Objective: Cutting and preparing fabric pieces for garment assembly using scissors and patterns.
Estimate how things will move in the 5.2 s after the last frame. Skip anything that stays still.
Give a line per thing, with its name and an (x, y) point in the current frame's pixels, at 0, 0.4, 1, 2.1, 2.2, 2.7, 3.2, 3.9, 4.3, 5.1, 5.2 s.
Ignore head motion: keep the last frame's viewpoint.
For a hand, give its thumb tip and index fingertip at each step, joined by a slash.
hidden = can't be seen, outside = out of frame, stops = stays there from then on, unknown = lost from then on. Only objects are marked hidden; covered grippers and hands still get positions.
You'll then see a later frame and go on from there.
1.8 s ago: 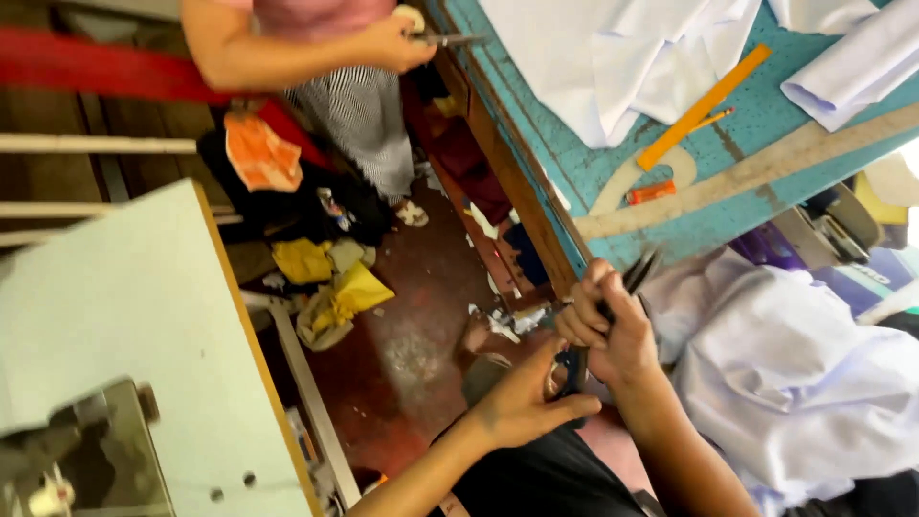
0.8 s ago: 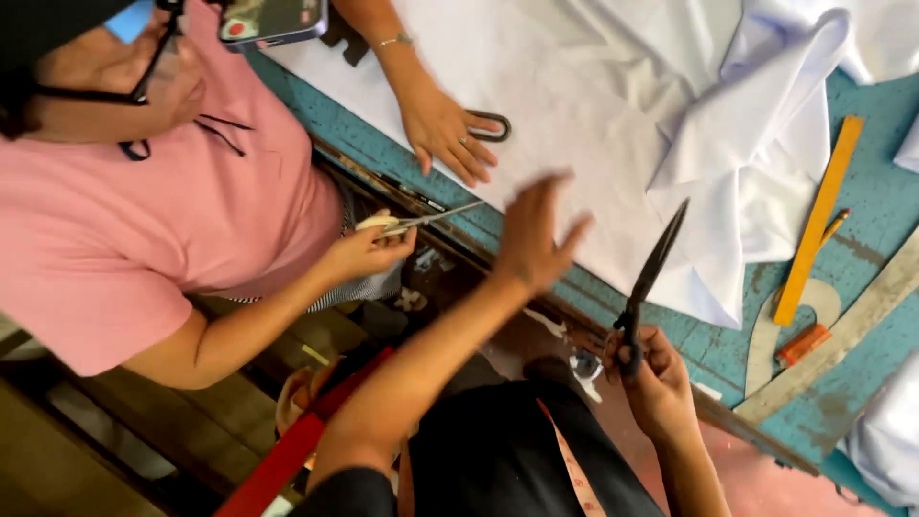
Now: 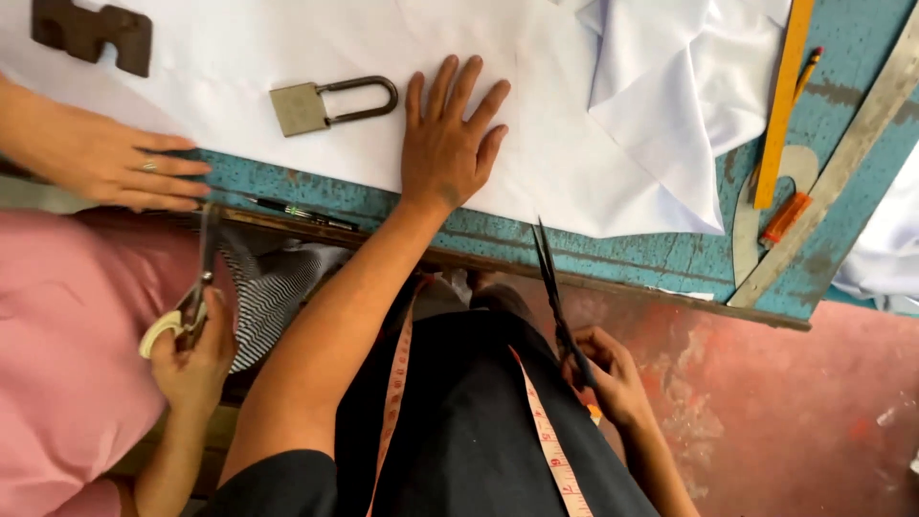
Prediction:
black tailor's scissors: (557, 309) (535, 272) (541, 270) (541, 252) (544, 241) (543, 200) (538, 157) (562, 130) (649, 54) (638, 12) (638, 11)
left hand: (504, 124)/(506, 81) (507, 122)/(503, 79) (509, 121)/(505, 77) (508, 115)/(505, 73) (509, 116)/(505, 73) (508, 112)/(505, 63) (508, 111)/(502, 56) (500, 112)/(498, 59) (525, 113)/(507, 72) (534, 111)/(521, 72) (536, 112)/(522, 72)
right hand: (567, 350)/(561, 349) (531, 317)/(527, 308) (537, 319)/(530, 309) (539, 299)/(537, 294) (539, 292)/(537, 285) (536, 253)/(535, 248) (535, 210)/(537, 210) (572, 179)/(570, 177) (725, 65)/(700, 62) outside outside

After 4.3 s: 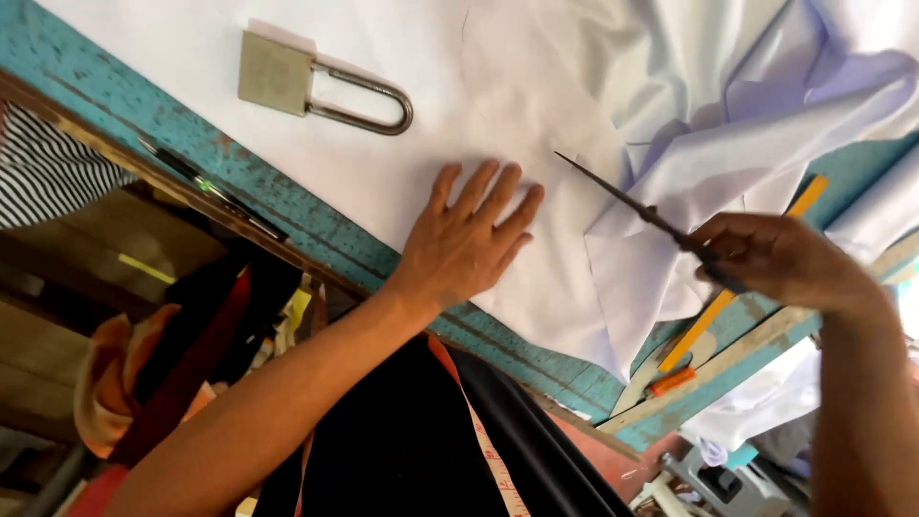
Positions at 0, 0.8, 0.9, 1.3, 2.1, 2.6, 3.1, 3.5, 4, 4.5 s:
black tailor's scissors: (649, 215) (657, 167) (658, 166) (659, 165) (615, 190) (596, 184) (577, 183) (557, 185) (519, 188) (493, 190)
long-shackle padlock: (317, 88) (317, 88) (317, 88) (317, 88) (317, 88) (317, 88) (317, 88) (317, 88) (317, 88) (294, 77)
left hand: (529, 228)/(535, 186) (539, 232)/(548, 194) (539, 233)/(549, 194) (539, 230)/(551, 193) (538, 233)/(547, 194) (538, 231)/(549, 192) (537, 231)/(546, 191) (526, 238)/(539, 196) (426, 70)/(421, 35) (422, 70)/(426, 41)
right hand: (701, 271)/(683, 251) (739, 187)/(708, 179) (739, 187)/(708, 179) (743, 183)/(706, 184) (668, 239)/(651, 225) (642, 244)/(631, 226) (613, 245)/(605, 232) (592, 253)/(581, 240) (530, 259)/(531, 245) (490, 270)/(496, 249)

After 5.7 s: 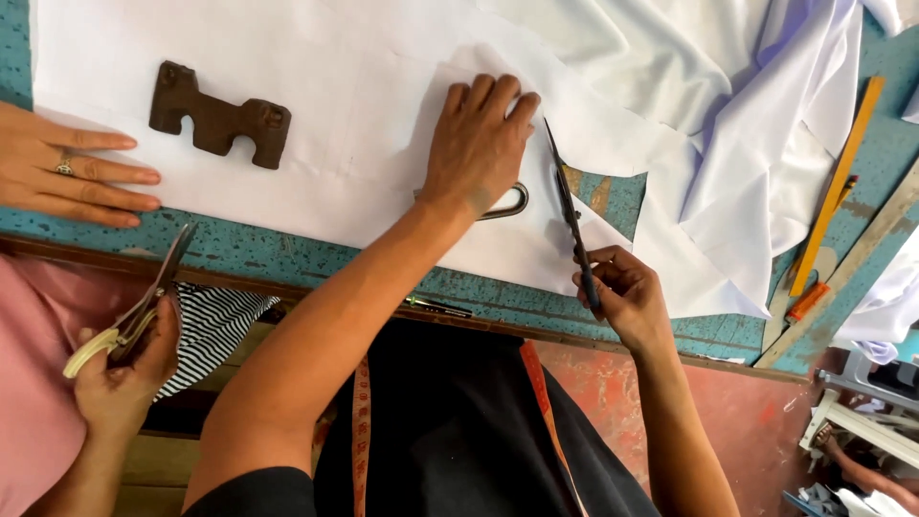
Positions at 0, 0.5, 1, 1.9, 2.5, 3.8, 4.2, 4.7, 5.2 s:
black tailor's scissors: (570, 214) (559, 202) (550, 191) (534, 158) (598, 138) (593, 70) (573, 63) (528, 61) (481, 53)
left hand: (524, 129)/(527, 106) (528, 125)/(529, 92) (524, 122)/(525, 85) (514, 84)/(521, 52) (528, 136)/(526, 91) (528, 141)/(521, 93) (526, 145)/(519, 94) (511, 129)/(499, 90) unknown
right hand: (579, 278)/(577, 270) (560, 265)/(563, 261) (551, 256)/(552, 251) (519, 216)/(517, 218) (632, 187)/(622, 181) (657, 96)/(637, 90) (637, 87)/(613, 87) (579, 99)/(568, 88) (545, 92)/(525, 86)

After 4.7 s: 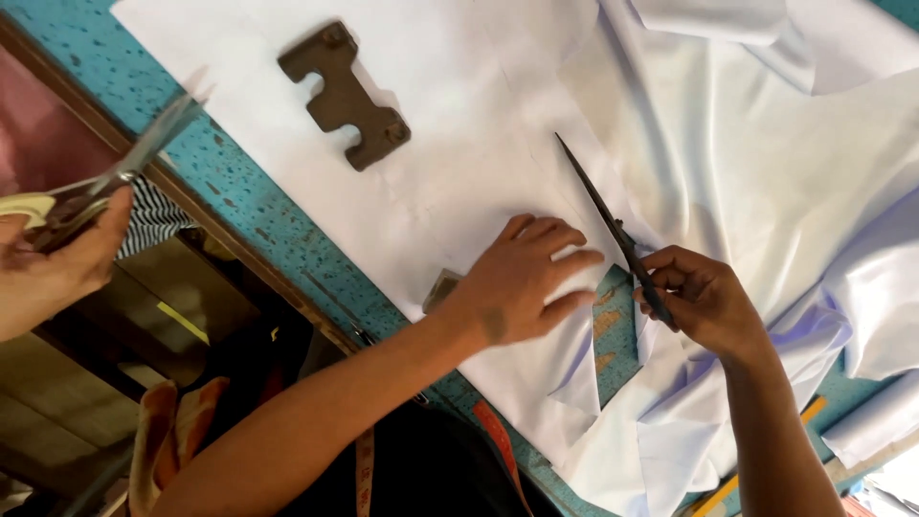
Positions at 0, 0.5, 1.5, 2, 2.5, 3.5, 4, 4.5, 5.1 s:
black tailor's scissors: (619, 233) (590, 203) (549, 79) (524, 8) outside (600, 315) (248, 305) (41, 142) (3, 60)
right hand: (640, 292)/(636, 276) (621, 270)/(609, 253) (574, 151)/(566, 144) (561, 95)/(553, 82) (546, 52)/(536, 42) (573, 374)/(579, 363) (258, 370)/(262, 359) outside outside

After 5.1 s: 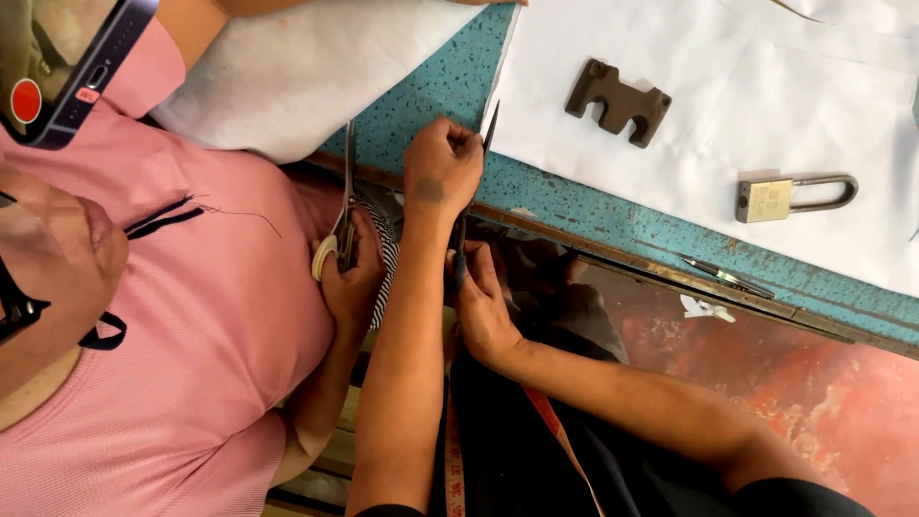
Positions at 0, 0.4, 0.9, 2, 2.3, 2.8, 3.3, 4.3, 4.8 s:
black tailor's scissors: (471, 201) (470, 199) (476, 186) (479, 176) (486, 168) (490, 154) (493, 144) (495, 128) (503, 114)
narrow white fabric strip: (492, 95) (491, 97) (497, 92) (495, 94) (497, 102) (502, 101) (495, 101) (497, 79) (498, 77)
right hand: (452, 261)/(435, 263) (452, 254)/(441, 249) (458, 234)/(449, 243) (459, 226)/(455, 233) (472, 223)/(463, 229) (472, 208)/(468, 216) (487, 198)/(477, 216) (479, 184)/(475, 193) (490, 159)/(486, 171)

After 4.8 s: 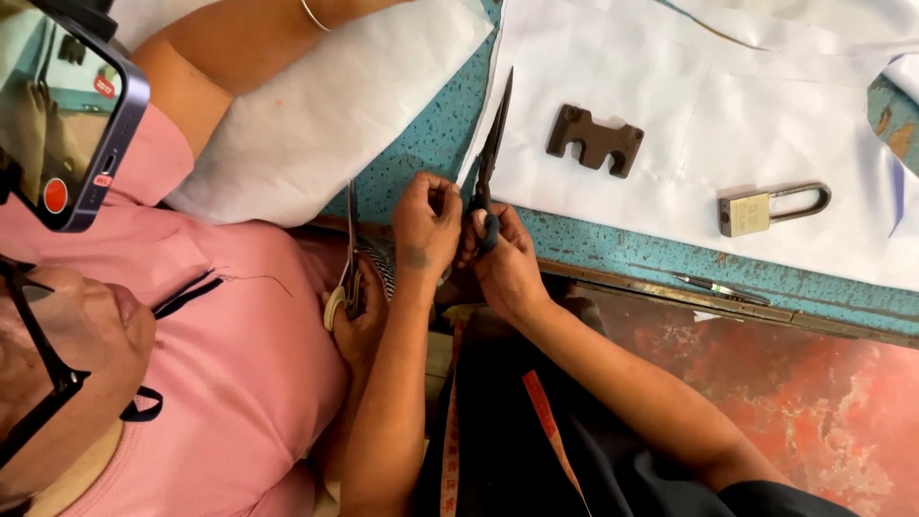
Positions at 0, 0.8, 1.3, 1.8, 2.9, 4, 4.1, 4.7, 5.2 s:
black tailor's scissors: (487, 165) (503, 112) (508, 86) (518, 63) outside outside outside outside outside
long-shackle padlock: (771, 208) (771, 208) (771, 208) (771, 208) (772, 212) (726, 202) stops
narrow white fabric strip: (478, 132) (478, 127) (477, 123) (478, 124) (503, 252) (503, 252) (503, 252) hidden hidden
left hand: (452, 186)/(450, 194) (449, 188)/(452, 195) (449, 186)/(451, 196) (451, 187)/(453, 195) (884, 269)/(874, 259) outside outside outside outside
right hand: (480, 206)/(477, 217) (493, 150)/(487, 160) (501, 125)/(493, 139) (508, 102)/(498, 115) outside outside outside outside outside

